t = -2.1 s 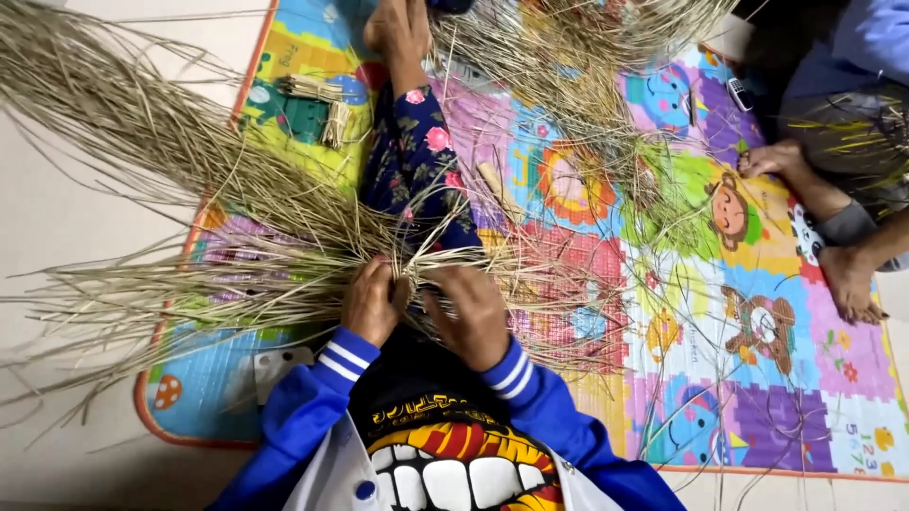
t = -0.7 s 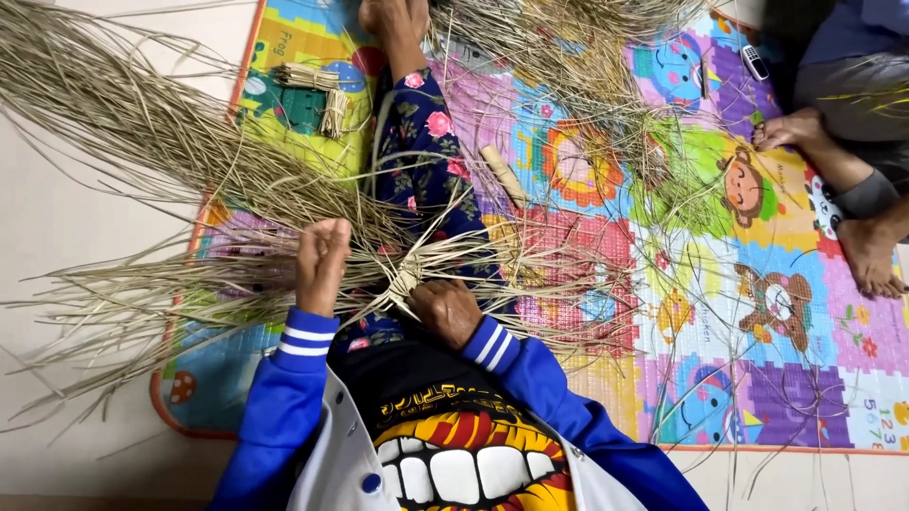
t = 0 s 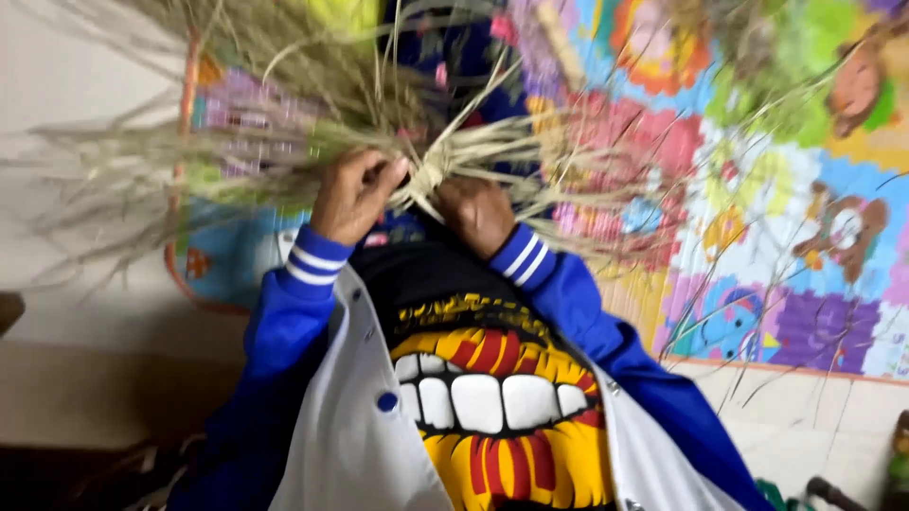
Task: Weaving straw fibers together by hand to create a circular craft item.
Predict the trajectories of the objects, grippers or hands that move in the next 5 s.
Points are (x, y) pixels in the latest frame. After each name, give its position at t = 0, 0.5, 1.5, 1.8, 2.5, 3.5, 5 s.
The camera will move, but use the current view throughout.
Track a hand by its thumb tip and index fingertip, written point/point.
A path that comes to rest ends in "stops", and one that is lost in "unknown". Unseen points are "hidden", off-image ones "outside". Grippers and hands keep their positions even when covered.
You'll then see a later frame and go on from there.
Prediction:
left hand: (410, 167)/(392, 180) (393, 183)/(397, 181) (396, 182)/(394, 171) (390, 185)/(383, 181) (402, 187)/(398, 179) (412, 178)/(415, 171) (402, 175)/(407, 179)
right hand: (434, 199)/(440, 203) (421, 193)/(437, 183) (413, 170)/(414, 165) (411, 166)/(419, 163) (411, 168)/(421, 165) (414, 166)/(428, 163) (427, 201)/(436, 201)

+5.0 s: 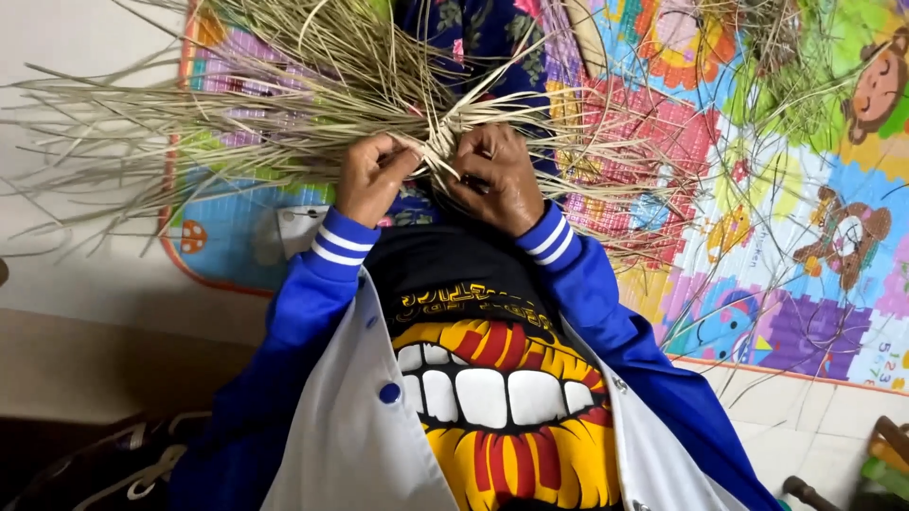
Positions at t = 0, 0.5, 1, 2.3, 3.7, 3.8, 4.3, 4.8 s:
woven straw piece with long loose fibers: (440, 142) (441, 142) (447, 139) (442, 132) (435, 139) (422, 133) (438, 126) (431, 107)
left hand: (421, 148)/(426, 153) (418, 150)/(418, 147) (419, 135)/(402, 128) (430, 145)/(427, 154) (429, 128)/(434, 111) (415, 129)/(417, 109) (418, 141)/(425, 125) (410, 134)/(417, 123)
right hand: (444, 177)/(454, 178) (682, 161)/(689, 172) (778, 132)/(827, 127) (444, 144)/(439, 126) (368, 246)/(357, 211) (409, 174)/(398, 146) (436, 136)/(439, 124) (435, 142)/(436, 132)

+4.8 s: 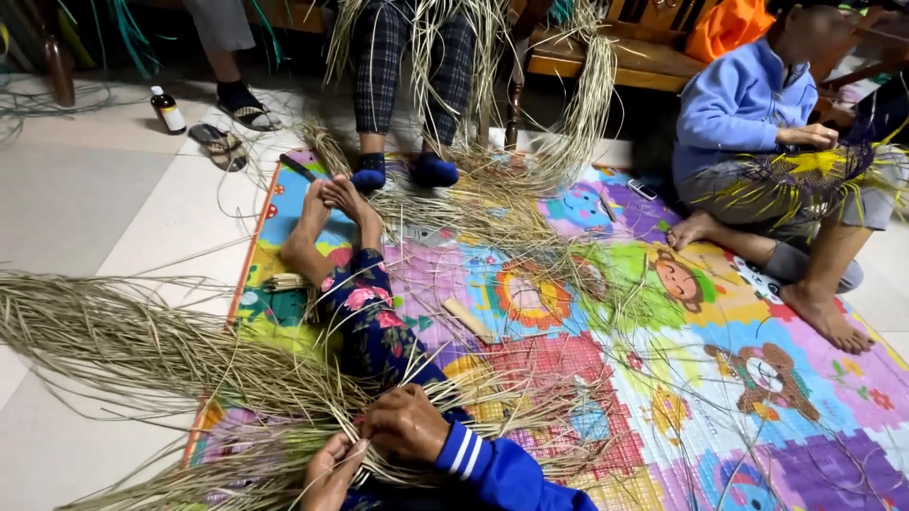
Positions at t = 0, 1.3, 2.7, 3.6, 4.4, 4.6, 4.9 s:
woven straw piece with long loose fibers: (369, 423) (379, 459) (383, 446) (382, 455) (380, 445) (386, 451) (375, 448)
left hand: (365, 452)/(369, 442) (362, 468)/(358, 473) (368, 487)/(363, 487) (365, 488)/(368, 480) (373, 479)/(372, 481) stops
right hand: (373, 443)/(371, 436) (378, 454)/(376, 449) (375, 457)/(388, 454) (380, 481)/(378, 475) (380, 480)/(384, 470) (383, 480)/(390, 474) (378, 442)/(379, 449)

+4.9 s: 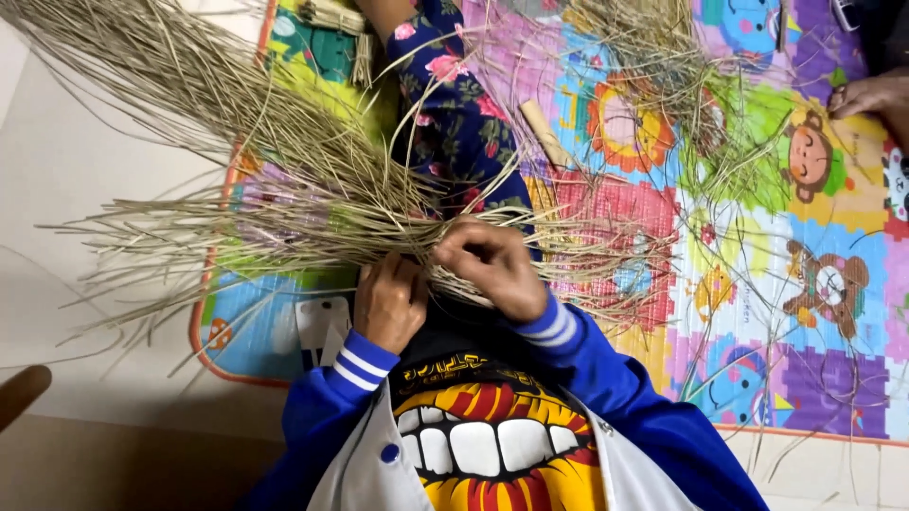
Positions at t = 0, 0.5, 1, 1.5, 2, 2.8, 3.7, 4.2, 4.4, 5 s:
woven straw piece with long loose fibers: (429, 253) (415, 256) (424, 245) (425, 249) (427, 251) (435, 249) (428, 243) (421, 257) (427, 243) (437, 228)
left hand: (418, 275)/(417, 277) (406, 276)/(407, 279) (407, 265)/(407, 272) (410, 262)/(404, 262) (416, 259)/(403, 267) (417, 264)/(408, 263) (420, 248)/(419, 256) (413, 262)/(410, 259) (408, 257)/(409, 253) (413, 244)/(413, 243)
right hand: (442, 257)/(442, 264) (409, 273)/(419, 259) (423, 271)/(422, 270) (427, 271)/(433, 262) (430, 267)/(426, 258) (444, 235)/(446, 233) (435, 263)/(436, 255) (435, 272)/(445, 249) (434, 270)/(447, 258) (439, 255)/(437, 255)

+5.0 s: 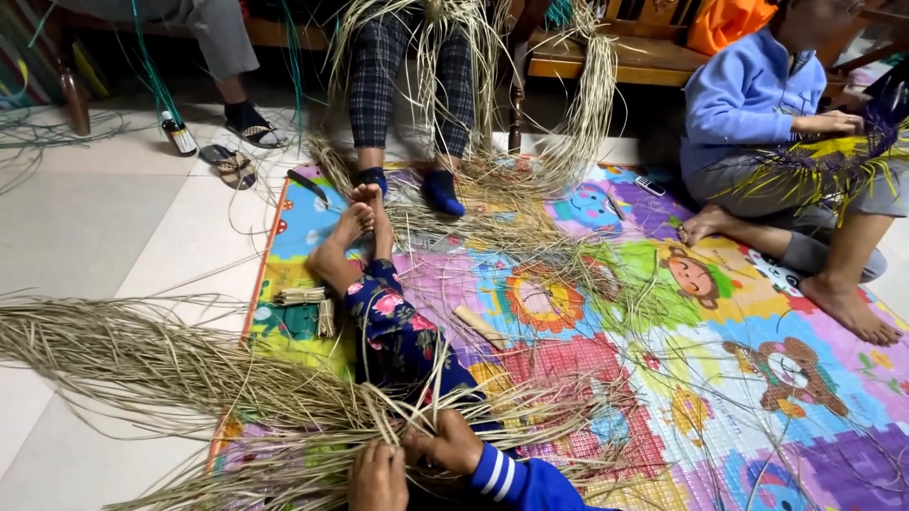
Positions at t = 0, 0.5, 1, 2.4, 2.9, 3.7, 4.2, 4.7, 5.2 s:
woven straw piece with long loose fibers: (409, 429) (408, 421) (407, 433) (416, 427) (423, 438) (415, 445) (412, 437) (417, 441) (408, 462)
left hand: (399, 456)/(399, 456) (398, 445)/(392, 434) (397, 439)/(391, 457) (407, 434)/(401, 445) (414, 443)/(405, 440) (406, 439)/(401, 446) (407, 440)/(397, 440) (407, 443)/(399, 445) (301, 388)/(306, 398)
right hand: (411, 447)/(409, 447) (405, 430)/(416, 417) (412, 456)/(405, 450) (420, 433)/(424, 422) (416, 447)/(417, 429) (718, 309)/(739, 310) (424, 462)/(423, 433) (412, 476)/(431, 459) (429, 489)/(421, 485)

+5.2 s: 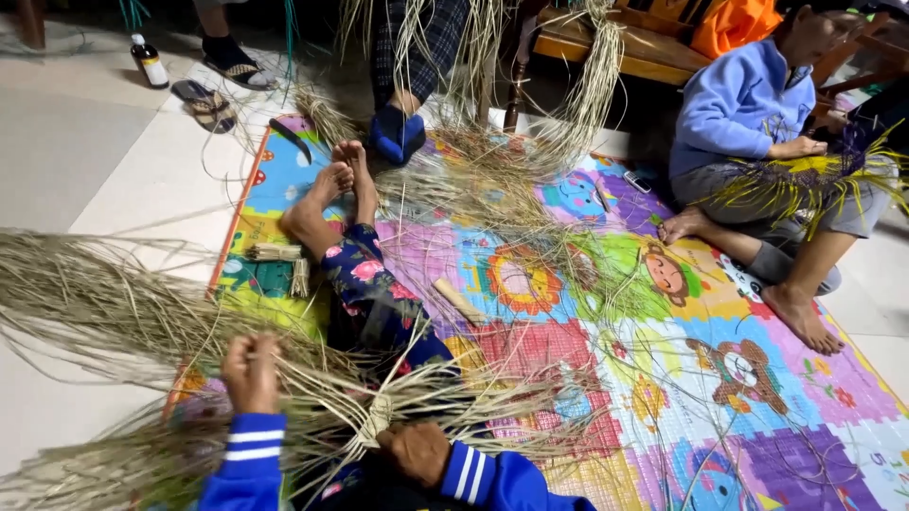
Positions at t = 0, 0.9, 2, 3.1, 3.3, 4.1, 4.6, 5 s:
left hand: (271, 338)/(275, 349) (352, 433)/(355, 418) (364, 437)/(362, 441) (377, 437)/(383, 438) (381, 445)/(384, 440) (359, 442)/(355, 438) (366, 442)/(359, 427) (354, 439)/(359, 446)
right hand: (394, 445)/(387, 441) (369, 434)/(378, 409) (365, 429)/(371, 418) (372, 430)/(378, 422) (369, 433)/(376, 423) (364, 414)/(364, 404) (385, 445)/(395, 443) (492, 444)/(491, 439)

